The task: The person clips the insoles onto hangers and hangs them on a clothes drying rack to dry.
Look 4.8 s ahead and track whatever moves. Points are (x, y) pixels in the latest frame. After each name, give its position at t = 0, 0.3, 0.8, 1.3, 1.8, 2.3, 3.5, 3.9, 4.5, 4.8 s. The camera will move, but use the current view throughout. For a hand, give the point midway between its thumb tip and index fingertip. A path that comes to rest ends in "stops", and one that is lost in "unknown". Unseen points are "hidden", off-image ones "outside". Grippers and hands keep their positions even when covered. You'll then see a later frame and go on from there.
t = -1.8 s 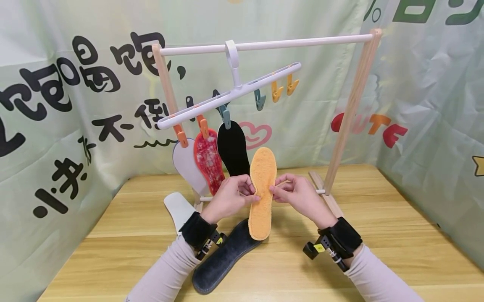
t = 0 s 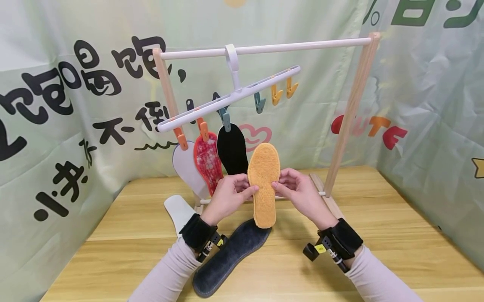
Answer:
orange insole: (264, 185) (263, 184) (260, 181) (262, 175) (261, 174) (260, 174) (259, 171) stops
left hand: (262, 188) (261, 187) (259, 184) (260, 179) (260, 177) (259, 177) (258, 174) stops
right hand: (278, 184) (277, 183) (277, 172) (280, 145) (276, 126) (264, 107) (260, 103) stops

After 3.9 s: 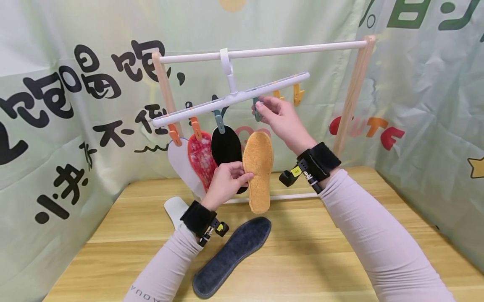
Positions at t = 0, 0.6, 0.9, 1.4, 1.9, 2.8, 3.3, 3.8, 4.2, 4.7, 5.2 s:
orange insole: (259, 171) (259, 169) (258, 168) (256, 166) (255, 162) (255, 160) (256, 153) (256, 148) stops
left hand: (258, 174) (258, 173) (258, 172) (257, 169) (257, 166) (256, 165) (254, 168) (253, 172) (251, 175) (251, 179) (249, 184)
right hand: (260, 101) (257, 104) (257, 103) (257, 103) (257, 104) (256, 106) (261, 107) (265, 111) (270, 114) (275, 120) (278, 126)

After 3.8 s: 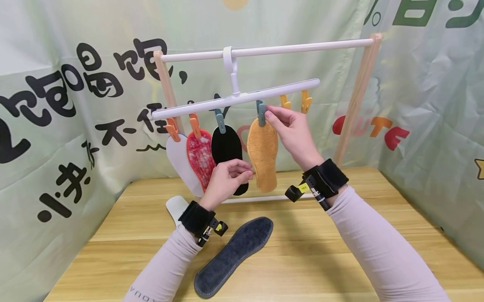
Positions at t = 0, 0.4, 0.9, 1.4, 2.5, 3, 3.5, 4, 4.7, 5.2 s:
left hand: (256, 172) (254, 175) (253, 179) (252, 184) (250, 190) (251, 192) (251, 194) (252, 197) stops
right hand: (269, 110) (273, 114) (278, 120) (282, 125) (282, 154) (279, 172) (280, 183) (278, 196) (274, 213) (272, 218)

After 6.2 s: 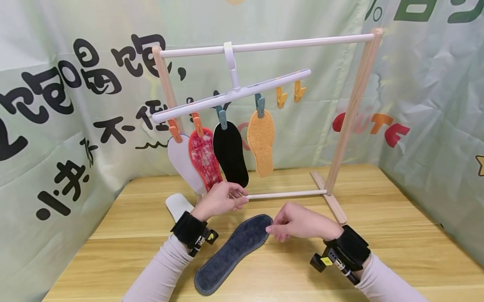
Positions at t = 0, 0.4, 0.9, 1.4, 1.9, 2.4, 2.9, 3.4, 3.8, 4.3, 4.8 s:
left hand: (252, 200) (252, 202) (251, 203) (248, 210) (246, 217) (246, 223) stops
right hand: (277, 237) (277, 240) (275, 244) (272, 248) (270, 251) stops

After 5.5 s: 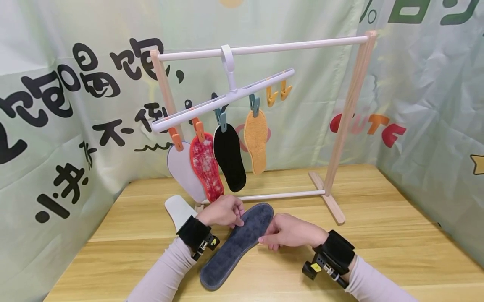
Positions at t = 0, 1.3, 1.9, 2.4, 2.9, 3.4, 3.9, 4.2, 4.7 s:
dark gray plush insole: (237, 245) (247, 235) (249, 233) (249, 230) (251, 229) (255, 227) (257, 223) (259, 221) (261, 218)
left hand: (246, 222) (248, 211) (248, 209) (248, 208) (249, 207) (250, 205) (251, 202) stops
right hand: (269, 247) (270, 228) (269, 224) (271, 220) (272, 219) (275, 213) (273, 208) (274, 206) (275, 201)

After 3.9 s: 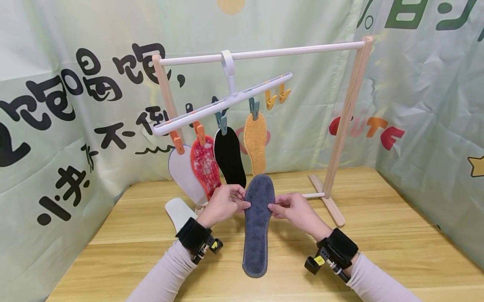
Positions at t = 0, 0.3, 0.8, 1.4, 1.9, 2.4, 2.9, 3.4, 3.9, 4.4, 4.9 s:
dark gray plush insole: (257, 225) (259, 223) (261, 221) (263, 214) (266, 204) (268, 197) (269, 191) (271, 184) (271, 176) (272, 173) (273, 171)
left hand: (251, 204) (252, 203) (253, 202) (255, 195) (258, 188) (262, 183) (263, 178) (265, 172) (265, 166) (264, 162) (266, 161)
right hand: (273, 210) (274, 208) (275, 204) (277, 198) (280, 189) (281, 183) (283, 178) (283, 170) (286, 154) (286, 130) (281, 106)

